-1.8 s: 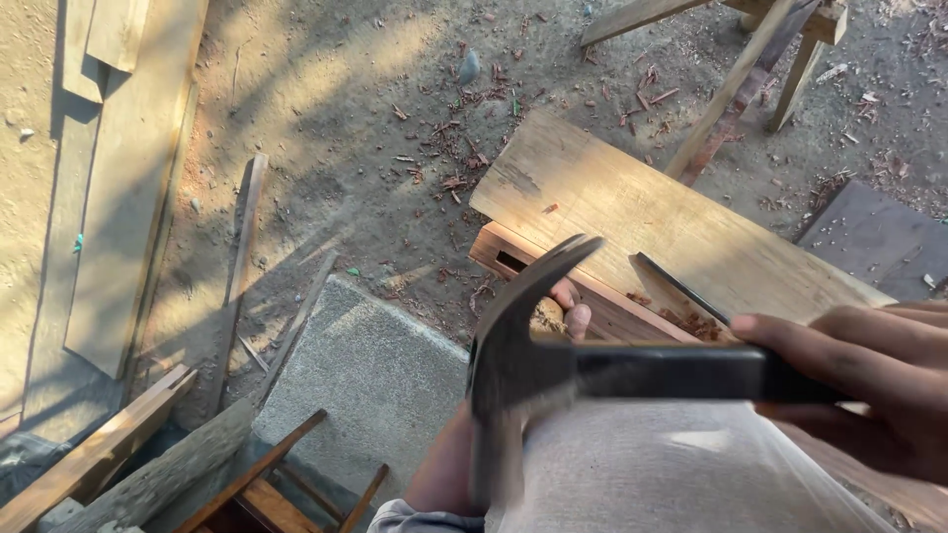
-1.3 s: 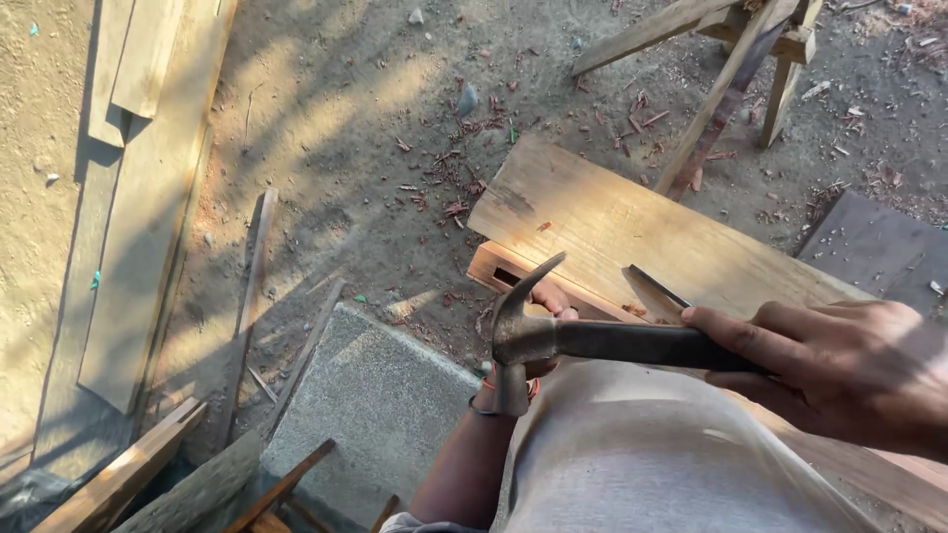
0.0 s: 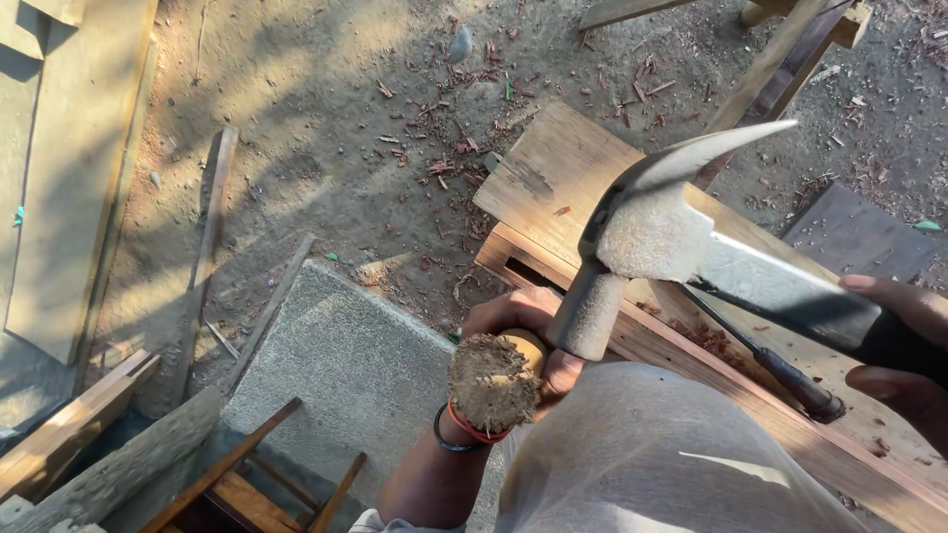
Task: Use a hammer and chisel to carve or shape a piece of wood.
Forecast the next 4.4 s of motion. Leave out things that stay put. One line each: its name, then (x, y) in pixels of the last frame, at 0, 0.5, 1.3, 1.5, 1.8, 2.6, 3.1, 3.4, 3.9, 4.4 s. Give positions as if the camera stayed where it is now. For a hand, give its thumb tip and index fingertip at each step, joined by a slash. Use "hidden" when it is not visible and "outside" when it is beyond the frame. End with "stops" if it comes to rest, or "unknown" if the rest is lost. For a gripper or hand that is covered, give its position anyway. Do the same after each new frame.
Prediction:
claw hammer with black grip: (755, 281) (725, 301) (639, 395) (642, 404) (643, 451) (646, 425) (658, 382) (660, 435) (664, 439) (641, 382)
chisel with frayed wooden handle: (504, 370) (510, 377) (557, 349) (550, 358) (564, 376) (557, 353) (566, 340) (560, 349) (547, 360) (561, 338)
left hand: (582, 359)/(555, 332) (606, 363)/(576, 333) (600, 358)/(585, 336) (612, 346)/(594, 324) (605, 376)/(612, 342) (609, 337)/(592, 328) (617, 363)/(594, 342) (580, 307)/(589, 317) (610, 336)/(595, 331) (607, 336)/(595, 333)
right hand: (854, 368)/(850, 300) (874, 355)/(845, 304) (819, 460)/(778, 358) (814, 463)/(772, 368) (819, 478)/(784, 378) (831, 479)/(810, 363) (804, 449)/(777, 354) (833, 483)/(807, 376) (821, 479)/(792, 369) (787, 458)/(746, 358)

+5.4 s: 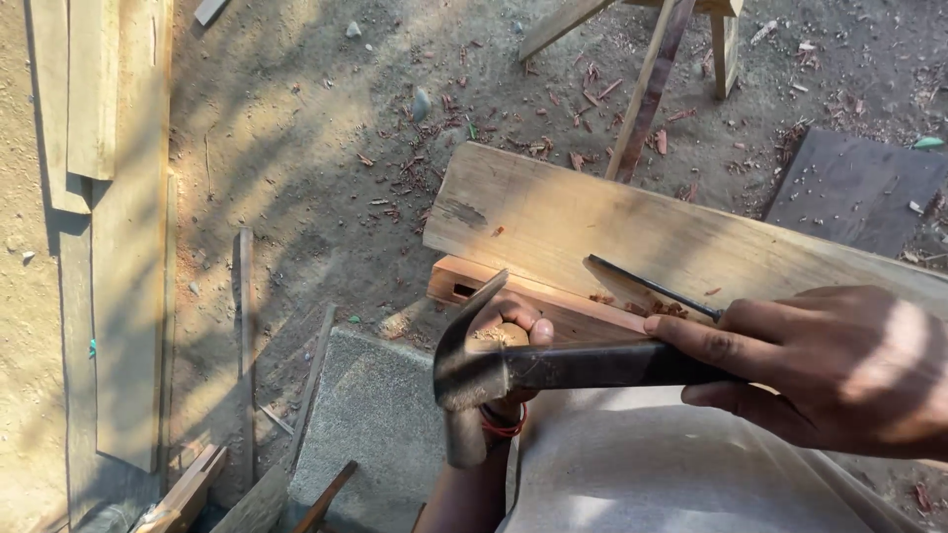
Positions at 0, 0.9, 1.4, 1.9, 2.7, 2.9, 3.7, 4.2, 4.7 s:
claw hammer with black grip: (585, 366) (596, 361) (598, 364) (608, 358) (660, 225) (653, 201) (639, 195) (643, 243) (616, 300)
chisel with frayed wooden handle: (499, 338) (502, 333) (503, 331) (512, 329) (424, 344) (399, 369) (475, 362) stops
left hand: (529, 336)/(520, 311) (543, 313)/(529, 323) (520, 316)/(515, 315) (549, 324)/(541, 328) (477, 306)/(461, 297) (447, 338)/(429, 341) (526, 337)/(499, 309) (532, 321)/(512, 318) (531, 314)/(504, 290)
right hand: (710, 413)/(648, 322) (698, 405)/(646, 319) (691, 405)/(642, 324) (686, 400)/(641, 319) (700, 297)/(720, 257) (695, 268)/(720, 232) (712, 263)/(725, 211) (742, 304)/(740, 241) (736, 355)/(730, 274)

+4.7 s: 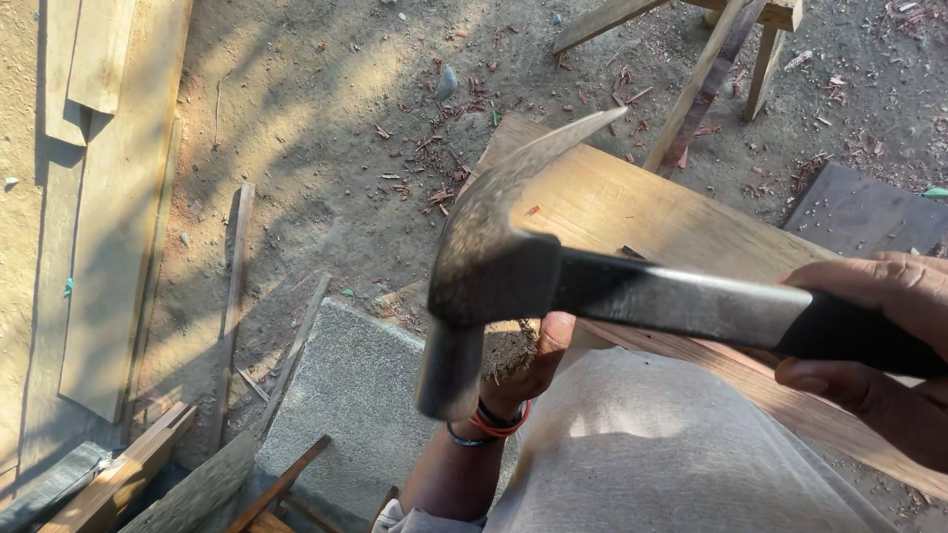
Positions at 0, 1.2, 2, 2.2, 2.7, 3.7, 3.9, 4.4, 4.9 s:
claw hammer with black grip: (659, 299) (628, 358) (630, 339) (638, 349) (632, 347) (627, 366) (624, 359) (633, 321) (612, 358)
chisel with frayed wooden handle: (508, 346) (528, 318) (532, 298) (533, 303) (524, 304) (522, 320) (523, 316) (482, 342) (517, 312)
left hand: (568, 303)/(547, 273) (572, 328)/(541, 277) (576, 316)/(556, 288) (574, 315)/(556, 292) (564, 312)/(547, 294) (569, 306)/(554, 300) (568, 303)/(551, 307) (520, 326)/(506, 289) (566, 298)/(552, 305)
right hand: (785, 368)/(788, 285) (752, 403)/(732, 319) (730, 399)/(717, 329) (729, 405)/(718, 336) (718, 403)/(707, 333) (712, 412)/(701, 340) (710, 407)/(699, 334) (718, 385)/(719, 309) (713, 408)/(696, 317)

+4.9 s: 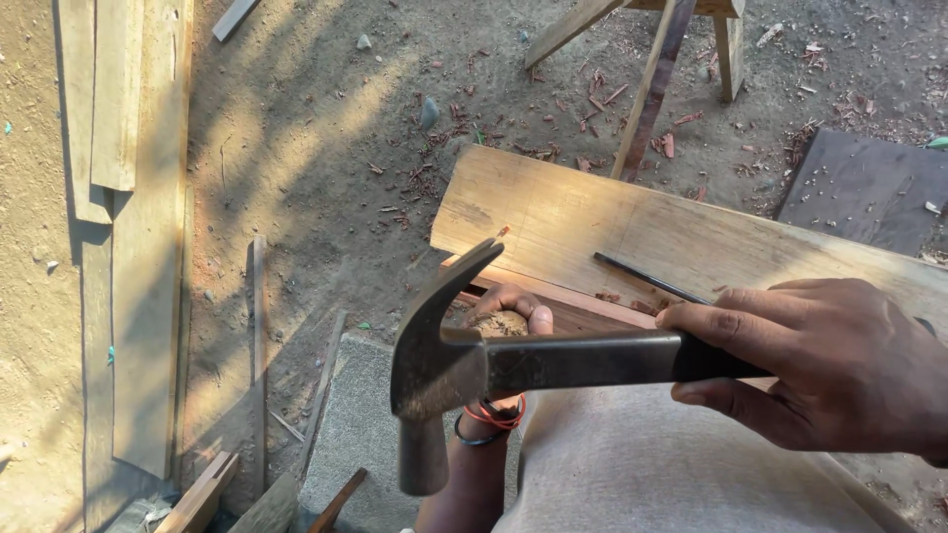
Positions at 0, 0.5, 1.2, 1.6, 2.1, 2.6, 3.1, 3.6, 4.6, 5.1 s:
claw hammer with black grip: (585, 360) (587, 354) (594, 352) (587, 346) (581, 332) (582, 343) (590, 366) (599, 354) (600, 308) (600, 333)
chisel with frayed wooden handle: (501, 326) (495, 326) (493, 322) (496, 319) (485, 361) (494, 314) (497, 329) (500, 321) (483, 344) (492, 308)
left hand: (546, 305)/(533, 314) (542, 327)/(524, 311) (536, 305)/(522, 306) (535, 303)/(523, 306) (538, 315)/(519, 308) (543, 302)/(529, 310) (541, 307)/(528, 313) (541, 303)/(530, 309) (519, 310)/(498, 277) (540, 296)/(530, 299)
right hand: (687, 396)/(659, 308) (684, 381)/(661, 303) (687, 390)/(663, 314) (674, 385)/(651, 309) (676, 378)/(654, 295) (678, 377)/(656, 303) (678, 390)/(658, 318) (675, 387)/(653, 317) (678, 356)/(669, 285) (683, 376)/(658, 299)

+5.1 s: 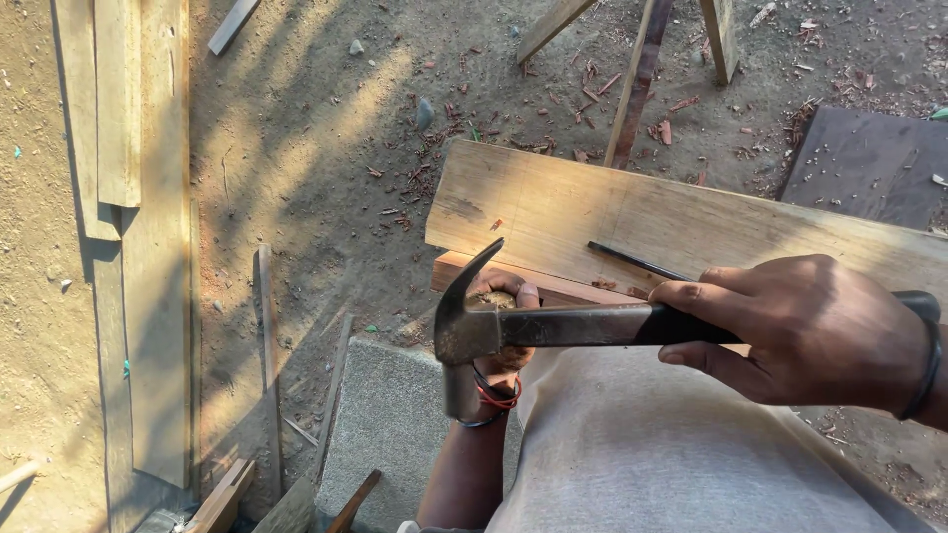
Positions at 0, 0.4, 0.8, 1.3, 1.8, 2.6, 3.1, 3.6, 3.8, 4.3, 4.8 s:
claw hammer with black grip: (592, 326) (593, 325) (594, 330) (591, 333) (603, 326) (621, 305) (607, 318) (596, 329) (588, 331) (588, 345) (586, 342)
chisel with frayed wooden handle: (489, 305) (494, 306) (496, 309) (492, 309) (503, 306) (520, 342) (473, 334) (489, 367) (485, 370) (491, 317) (491, 314)
left hand: (535, 290)/(526, 294) (534, 295)/(531, 304) (533, 289)/(524, 296) (533, 295)/(523, 301) (535, 292)/(525, 293) (548, 309)/(532, 302) (539, 309)/(528, 295) (528, 305)/(523, 257) (522, 308)/(512, 306) (533, 291)/(518, 300) (530, 288)/(523, 298)
right hand: (677, 365)/(650, 289) (672, 365)/(651, 295) (671, 364)/(646, 296) (670, 369)/(649, 302) (676, 361)/(654, 298) (694, 350)/(688, 290) (681, 364)/(679, 298) (679, 368)/(670, 302) (679, 373)/(667, 305) (679, 382)/(660, 305) (677, 373)/(655, 303)

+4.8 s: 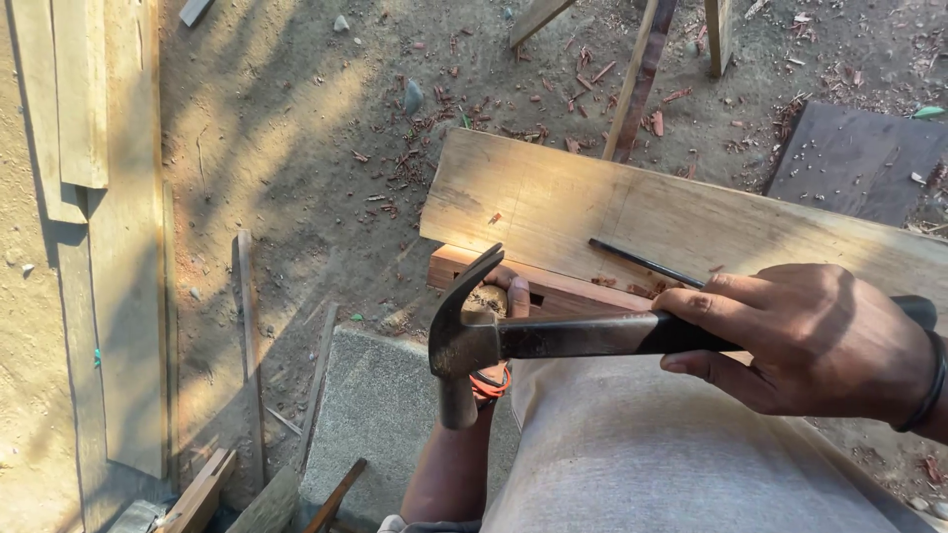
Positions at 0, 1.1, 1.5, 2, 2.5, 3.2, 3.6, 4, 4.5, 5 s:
claw hammer with black grip: (585, 336) (618, 195) (601, 197) (610, 196) (595, 199) (566, 206) (537, 330) (562, 355) (585, 322) (586, 332)
chisel with frayed wooden handle: (484, 305) (325, 395) (321, 389) (323, 388) (411, 343) (457, 335) (476, 385) (506, 332) (503, 304) (516, 309)
left hand: (525, 278)/(517, 289) (362, 368)/(349, 361) (371, 348)/(349, 353) (355, 394)/(358, 370) (464, 324)/(443, 316) (507, 307)/(486, 300) (482, 309)/(486, 304) (498, 294)/(502, 308) (549, 309)/(524, 291) (562, 305)/(538, 299)
right hand: (678, 369)/(657, 297) (657, 235)/(676, 198) (643, 227)/(642, 175) (628, 224)/(648, 153) (619, 228)/(628, 186) (626, 255)/(610, 204) (648, 354)/(595, 263) (687, 380)/(635, 277) (689, 361)/(642, 277) (689, 357)/(644, 279)

